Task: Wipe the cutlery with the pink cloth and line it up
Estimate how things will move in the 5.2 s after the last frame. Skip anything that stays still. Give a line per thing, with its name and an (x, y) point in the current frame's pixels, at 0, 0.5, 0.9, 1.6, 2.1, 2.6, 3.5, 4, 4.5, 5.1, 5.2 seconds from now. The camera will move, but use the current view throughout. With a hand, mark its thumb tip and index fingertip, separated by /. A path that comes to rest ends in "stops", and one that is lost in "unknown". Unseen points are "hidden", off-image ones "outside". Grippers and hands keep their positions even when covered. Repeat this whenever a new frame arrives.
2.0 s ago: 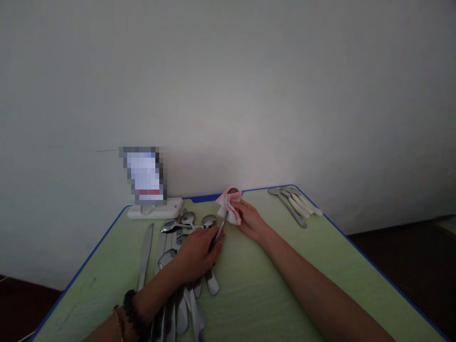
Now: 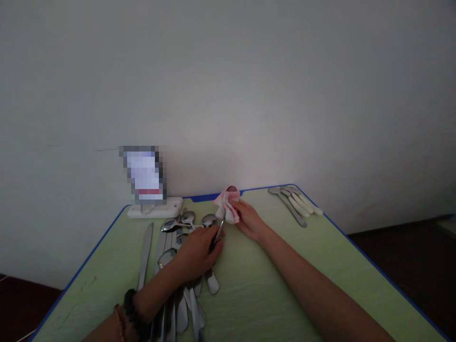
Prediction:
pink and white cloth: (228, 206) (228, 206) (228, 206) (231, 203) (240, 202) (232, 203) stops
steel spoon: (221, 223) (221, 224) (221, 224) (225, 222) (230, 214) (226, 221) stops
left hand: (220, 241)/(222, 239) (220, 241)/(223, 239) (221, 241)/(222, 239) (221, 236)/(222, 240) (220, 237)/(225, 216) stops
right hand: (228, 200)/(226, 198) (228, 200)/(226, 199) (228, 200)/(225, 199) (235, 191)/(230, 194) (251, 188)/(241, 194) (236, 192)/(233, 193) (233, 203)/(231, 201) stops

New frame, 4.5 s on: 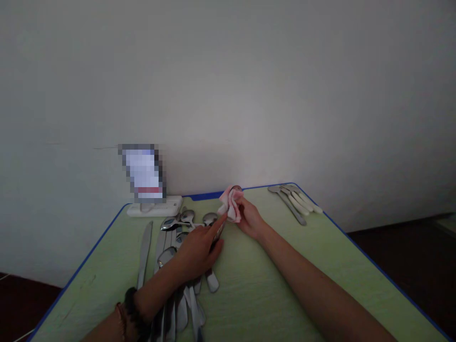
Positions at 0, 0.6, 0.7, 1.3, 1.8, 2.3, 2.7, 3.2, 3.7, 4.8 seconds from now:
right hand: (233, 200)/(231, 199) (233, 199)/(231, 199) (233, 199)/(231, 199) (232, 200)/(230, 199) (236, 191)/(233, 192) (238, 189)/(232, 192) (234, 192)/(230, 194) (233, 201)/(231, 198) (239, 192)/(238, 191) (237, 191)/(234, 193)

